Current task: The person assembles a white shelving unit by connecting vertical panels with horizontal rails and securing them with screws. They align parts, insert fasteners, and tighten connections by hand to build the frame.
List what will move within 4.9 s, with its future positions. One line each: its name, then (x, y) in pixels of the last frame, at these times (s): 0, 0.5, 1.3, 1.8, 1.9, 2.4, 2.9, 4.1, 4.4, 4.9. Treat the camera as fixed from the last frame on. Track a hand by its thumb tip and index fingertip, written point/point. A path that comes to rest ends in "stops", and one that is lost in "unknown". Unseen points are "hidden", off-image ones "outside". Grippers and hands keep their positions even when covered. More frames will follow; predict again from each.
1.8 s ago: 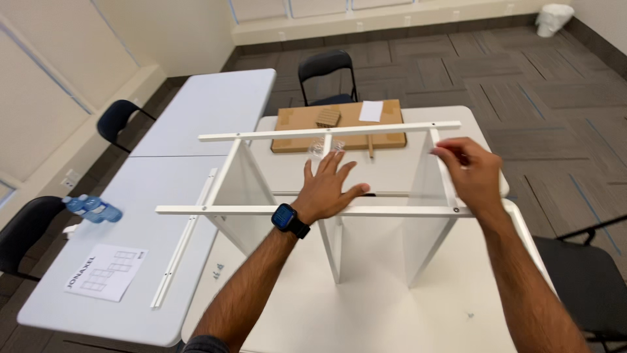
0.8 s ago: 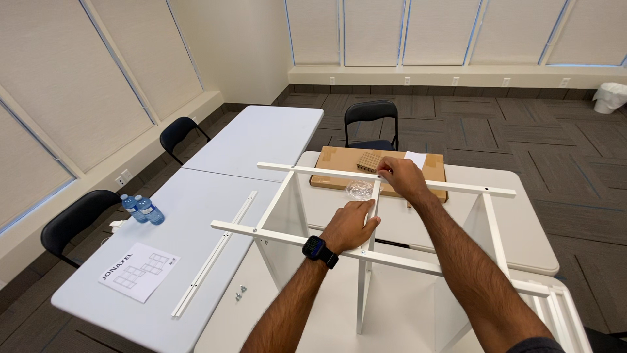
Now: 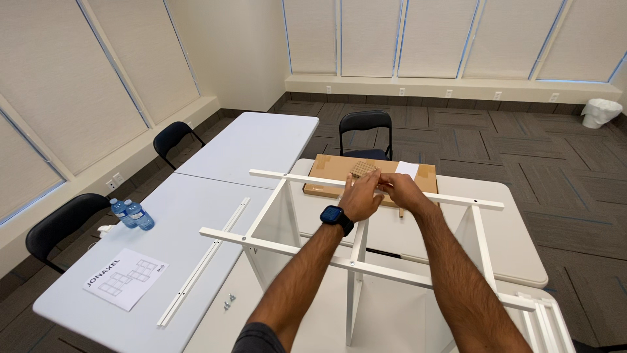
small metal Allen key: (379, 180) (379, 182) (358, 179) (380, 179) (377, 177) (374, 177) (359, 174) (367, 173) (362, 178) (371, 176)
left hand: (381, 196)/(378, 172) (377, 199)/(376, 178) (386, 211)/(372, 187) unknown
right hand: (378, 187)/(374, 186) (383, 180)/(382, 181) (359, 180)/(356, 174) (380, 172)/(389, 173) (373, 177)/(380, 168) (375, 171)/(376, 174) (363, 175)/(365, 169) (365, 180)/(369, 174) (364, 175)/(366, 173) (368, 177)/(372, 173)

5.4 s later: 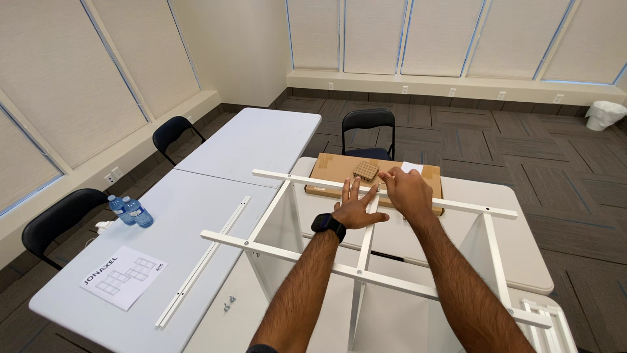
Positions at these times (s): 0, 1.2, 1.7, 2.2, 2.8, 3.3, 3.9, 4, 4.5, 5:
white shelving unit frame: (363, 245) (363, 245) (363, 245) (363, 245) (363, 245) (363, 245) (371, 248) (373, 249) (372, 254) (373, 255)
small metal Allen key: (381, 178) (372, 179) (369, 177) (375, 178) (367, 173) (386, 180) (576, 328) outside outside outside
small silver screw: hidden hidden hidden hidden (360, 175) (377, 201) hidden hidden hidden hidden
left hand: (390, 217)/(376, 188) (376, 183)/(376, 186) (376, 184)/(373, 188) (376, 183)/(368, 188) (362, 166)/(358, 179) (387, 186)/(389, 192) (531, 337)/(535, 302) (519, 329)/(531, 300) (513, 319)/(528, 302) (511, 323)/(528, 305)
right hand: (380, 171)/(387, 177) (373, 180)/(369, 178) (373, 179)/(366, 175) (377, 181)/(370, 179) (368, 177)/(365, 172) (386, 195)/(390, 187) (580, 347)/(582, 342) outside outside outside

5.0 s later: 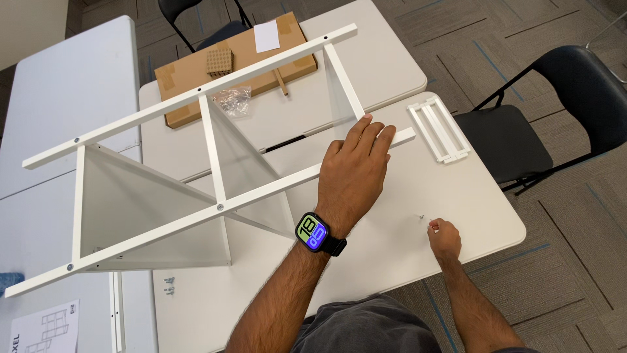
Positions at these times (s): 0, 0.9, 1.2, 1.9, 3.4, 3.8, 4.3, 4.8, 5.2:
white shelving unit frame: (235, 174) (231, 177) (232, 177) (233, 177) (233, 176) (226, 175) (226, 175) (238, 168) (257, 157)
small metal Allen key: (433, 225) (441, 208) (444, 210) (423, 212) (451, 213) (448, 192) (429, 175) (413, 167) (352, 153)
left hand: (384, 157)/(391, 131) (380, 161)/(388, 132) (382, 162)/(391, 133) (382, 164)/(391, 133) (383, 169)/(388, 132) (364, 176)/(346, 131) (242, 212)/(202, 159) (257, 197)/(224, 211) (284, 193)/(250, 199)
right hand: (430, 229)/(430, 227) (439, 219)/(438, 217) (441, 221)/(443, 216) (425, 221)/(424, 217) (450, 222)/(446, 214) (456, 202)/(447, 199) (444, 158)/(439, 152) (421, 149)/(421, 148) (359, 139)/(359, 138)

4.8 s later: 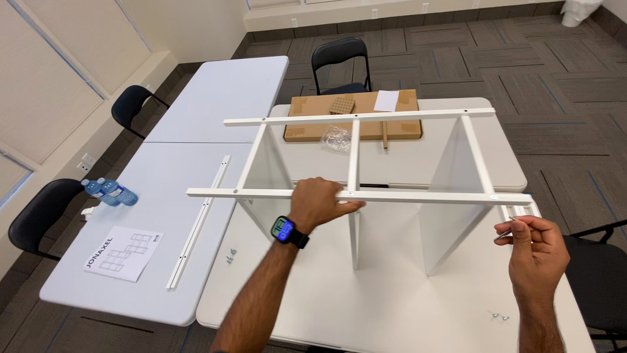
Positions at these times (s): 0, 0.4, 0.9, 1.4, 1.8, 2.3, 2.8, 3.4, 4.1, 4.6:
white shelving unit frame: (354, 178) (377, 174) (382, 175) (375, 167) stops
small metal Allen key: (506, 232) (459, 197) (325, 132) (283, 113) (285, 116) (287, 115) (290, 112) (289, 113) (292, 112) (304, 109)
left hand: (364, 203)/(331, 204) (394, 204)/(359, 201) (295, 132)/(291, 117) (296, 133)/(283, 125) (299, 132)/(287, 122) (299, 133)/(288, 121) (298, 132)/(288, 121) (301, 132)/(291, 121) (299, 130)/(290, 118) (299, 131)/(295, 116)
right hand: (519, 219)/(518, 220) (470, 187)/(469, 188) (332, 132)/(331, 128) (281, 113)/(285, 114) (287, 114)/(290, 113) (288, 114)/(290, 114) (292, 113)/(292, 111) (290, 114)/(291, 113) (299, 115)/(298, 116) (308, 110)/(306, 107)

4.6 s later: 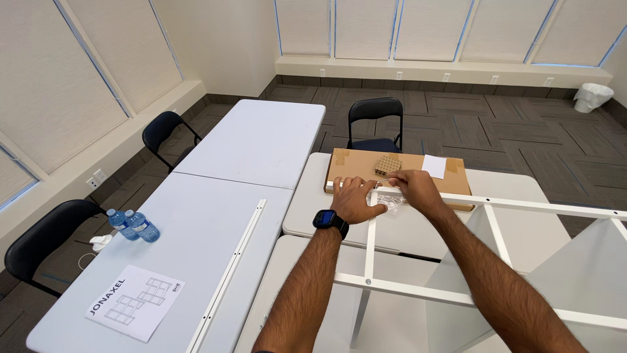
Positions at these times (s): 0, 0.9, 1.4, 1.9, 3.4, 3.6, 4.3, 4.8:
small metal Allen key: (385, 178) (360, 180) (369, 181) (373, 176) (359, 177) (366, 180) (361, 177) (379, 175)
left hand: (386, 205)/(377, 186) (383, 207)/(373, 191) (386, 207)/(373, 189) (389, 214)/(373, 186) (386, 219)/(373, 186) stops
right hand: (391, 180)/(386, 176) (361, 183)/(362, 166) (372, 178)/(370, 174) (368, 185)/(369, 167) (367, 182)/(365, 168) (366, 180)/(363, 169) (367, 179)/(366, 167) (382, 168)/(386, 171)

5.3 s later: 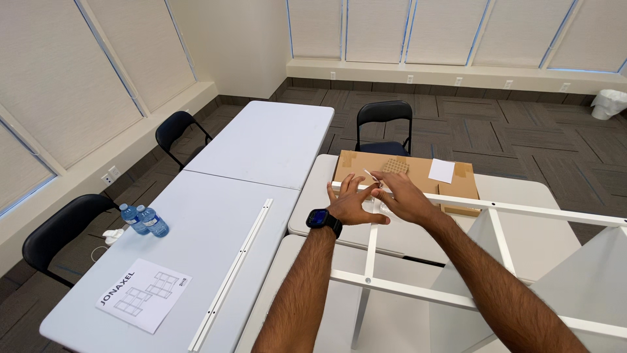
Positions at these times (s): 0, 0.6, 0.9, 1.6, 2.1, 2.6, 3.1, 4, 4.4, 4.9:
small metal Allen key: (371, 176) (383, 179) (384, 180) (364, 179) (375, 183) (383, 180) (370, 174) (373, 190) (376, 183) hidden
small silver screw: hidden hidden hidden hidden hidden hidden hidden (379, 191) (379, 185) (354, 172)
left hand: (391, 220)/(380, 187) (390, 221)/(380, 185) (391, 220)/(380, 187) (390, 219)/(379, 189) (390, 221)/(378, 188) (390, 220)/(380, 188) (390, 220)/(379, 189) (379, 189)/(381, 185) (382, 182)/(379, 184) (355, 164)/(357, 164)
right hand: (371, 189)/(372, 174) (384, 176)/(385, 178) (380, 180)/(383, 174) (367, 193)/(365, 177) (373, 185)/(372, 182) (378, 186)/(380, 176) (373, 192)/(372, 182) (391, 195)/(394, 197) (391, 199)/(395, 198) (388, 198)/(392, 193)

